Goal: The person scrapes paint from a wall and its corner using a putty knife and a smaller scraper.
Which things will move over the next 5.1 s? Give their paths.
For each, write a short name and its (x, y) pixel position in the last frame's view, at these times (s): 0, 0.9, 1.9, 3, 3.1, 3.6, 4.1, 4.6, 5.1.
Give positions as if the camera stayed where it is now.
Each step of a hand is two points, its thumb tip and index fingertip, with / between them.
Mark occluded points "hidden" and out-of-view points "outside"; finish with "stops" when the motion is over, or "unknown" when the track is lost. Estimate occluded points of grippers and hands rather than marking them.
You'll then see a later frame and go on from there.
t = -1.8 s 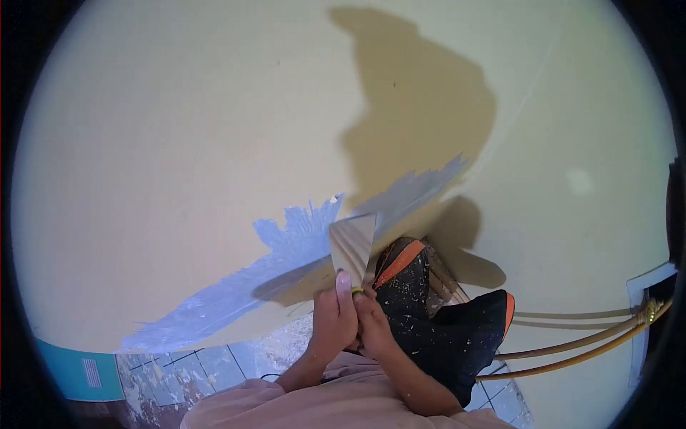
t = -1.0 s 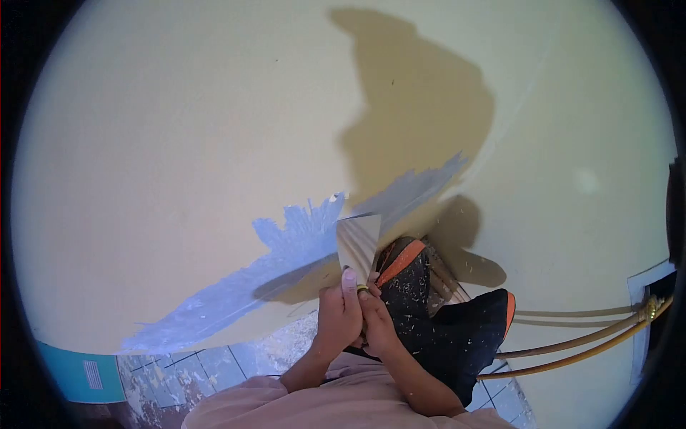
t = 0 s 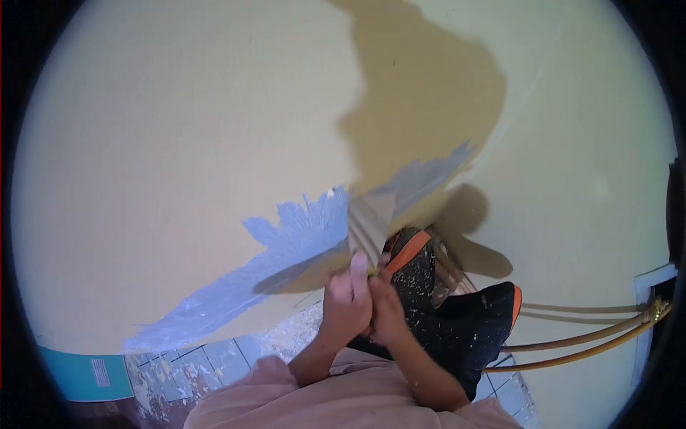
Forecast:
putty knife with black and yellow handle: (372, 245) (371, 256) (379, 247) (386, 231) (378, 252) (388, 227) (391, 229) (386, 235) (385, 239)
left hand: (359, 259)/(379, 263) (360, 266)/(385, 279) (367, 260)/(382, 269) (377, 247)/(396, 255) (375, 258)/(395, 264) (384, 237)/(404, 252) (386, 237)/(406, 252) (382, 241)/(403, 256) (379, 244)/(401, 253)
right hand: (368, 279)/(354, 267) (377, 290)/(376, 271) (388, 277)/(365, 278) (385, 268)/(367, 258) (385, 282)/(369, 269) (392, 268)/(370, 271) (398, 267)/(374, 260) (395, 266)/(379, 257) (392, 270)/(373, 261)

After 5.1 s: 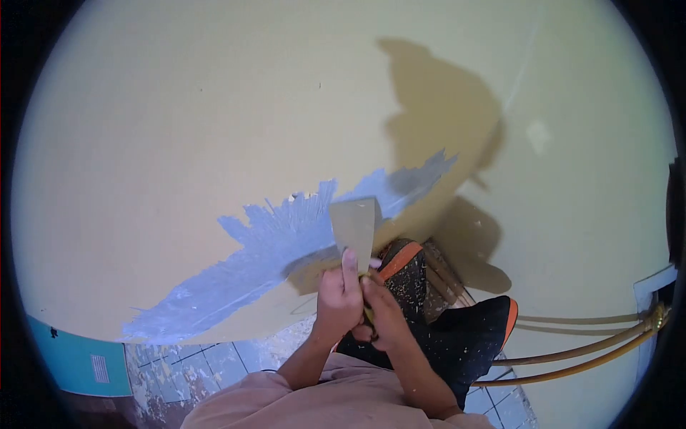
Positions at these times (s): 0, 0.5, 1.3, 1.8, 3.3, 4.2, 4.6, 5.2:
putty knife with black and yellow handle: (359, 247) (361, 248) (365, 246) (376, 231) (375, 239) (377, 236) (406, 269) (450, 295)
left hand: (350, 251)/(375, 261) (357, 248)/(381, 255) (362, 246)/(387, 260) (370, 239)/(388, 257) (366, 246)/(389, 253) (370, 240)/(392, 252) (394, 265)/(393, 268) (395, 287)/(398, 275)
right hand: (366, 277)/(350, 268) (368, 279)/(349, 279) (373, 279)/(356, 271) (384, 265)/(368, 258) (384, 268)/(369, 263) (387, 266)/(368, 264) (412, 293)/(399, 298) (451, 319)/(447, 310)

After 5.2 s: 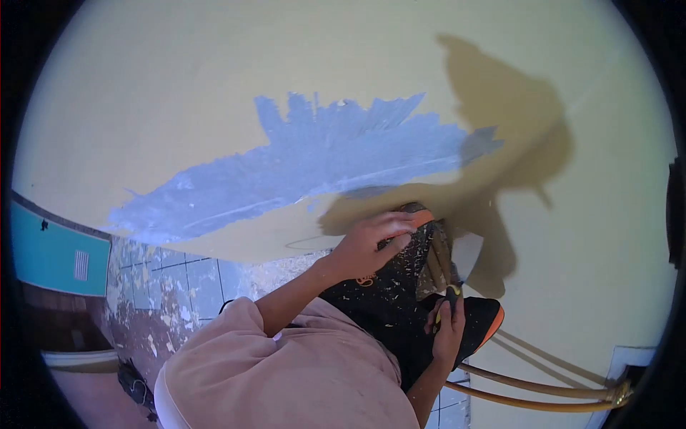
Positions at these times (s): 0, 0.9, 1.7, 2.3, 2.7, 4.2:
putty knife with black and yellow handle: (453, 275) (386, 188) (407, 169) (406, 171) (431, 156) (450, 170)
left hand: (408, 243)/(413, 233) (367, 168)/(408, 185) (391, 153)/(429, 174) (397, 139)/(436, 165) (410, 126)/(447, 157) (443, 146)/(462, 177)
right hand: (447, 299)/(446, 290) (362, 246)/(380, 209) (387, 232)/(405, 192) (394, 229)/(410, 190) (410, 222)/(425, 182) (434, 223)/(447, 192)

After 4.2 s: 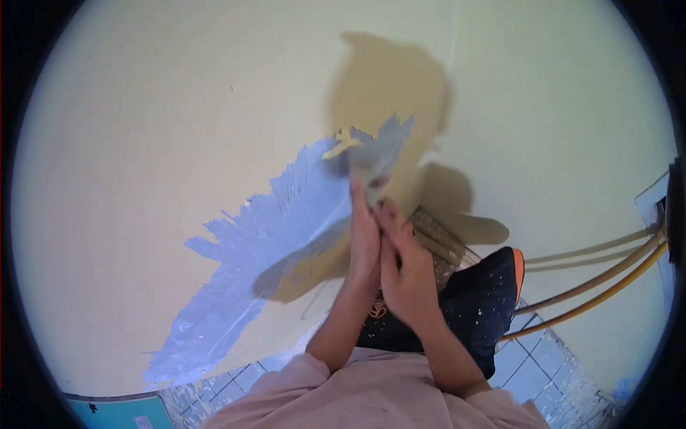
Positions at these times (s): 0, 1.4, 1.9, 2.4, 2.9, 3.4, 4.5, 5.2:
putty knife with black and yellow handle: (372, 190) (392, 174) (400, 156) (365, 186) (388, 173) (447, 265) (422, 180) (431, 168)
left hand: (352, 176)/(389, 184) (375, 159)/(401, 168) (386, 142)/(410, 157) (341, 181)/(379, 184) (375, 166)/(405, 176) (412, 204)/(404, 179) (417, 172)/(422, 185) (432, 176)/(432, 187)
right hand: (387, 243)/(380, 211) (408, 210)/(400, 185) (412, 196)/(408, 170) (376, 238)/(369, 204) (406, 217)/(402, 186) (447, 288)/(450, 272) (426, 203)/(425, 186) (438, 192)/(434, 182)

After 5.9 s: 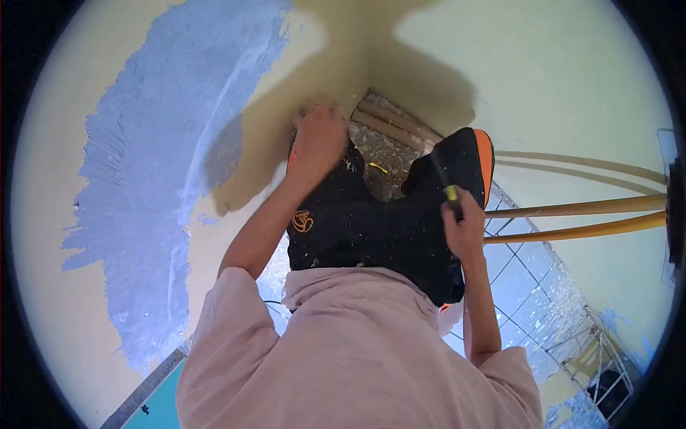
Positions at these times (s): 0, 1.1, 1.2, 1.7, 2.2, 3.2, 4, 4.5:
putty knife with black and yellow handle: (447, 182) (471, 170) (464, 161) (453, 172) (290, 88) (296, 65) (300, 52) (315, 30)
left hand: (352, 131)/(335, 111) (385, 198)/(386, 193) (388, 158)/(393, 151) (340, 152)/(354, 149) (279, 83)/(303, 89) (290, 72)/(298, 74) (299, 51)/(305, 56) (318, 40)/(323, 44)
right hand: (446, 207)/(450, 190) (469, 191)/(467, 195) (465, 182)/(466, 184) (453, 202)/(453, 178) (297, 126)/(300, 99) (302, 97)/(303, 87) (307, 75)/(307, 66) (323, 64)/(321, 56)

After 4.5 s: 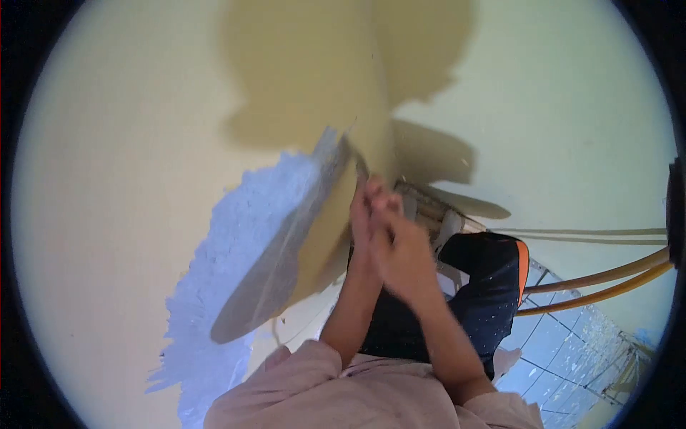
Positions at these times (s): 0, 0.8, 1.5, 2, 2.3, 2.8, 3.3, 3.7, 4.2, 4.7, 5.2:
putty knife with black and yellow handle: (363, 175) (366, 152) (373, 142) (374, 146) (370, 150) (378, 145) (377, 138) (380, 137) (359, 180) (379, 138) (357, 182)
left hand: (366, 182)/(371, 188) (359, 159)/(370, 168) (367, 137)/(380, 144) (384, 142)/(382, 152) (368, 141)/(381, 151) (367, 156)/(381, 164) (368, 140)/(384, 147) (372, 148)/(388, 156) (353, 167)/(367, 174) (367, 151)/(385, 153) (351, 179)/(364, 194)
right hand: (378, 222)/(373, 207) (379, 206)/(374, 196) (391, 179)/(390, 171) (391, 183)/(388, 176) (389, 184)/(384, 178) (399, 180)/(393, 175) (389, 172)/(384, 163) (396, 176)/(392, 178) (378, 213)/(375, 205) (393, 169)/(388, 171) (373, 217)/(373, 205)

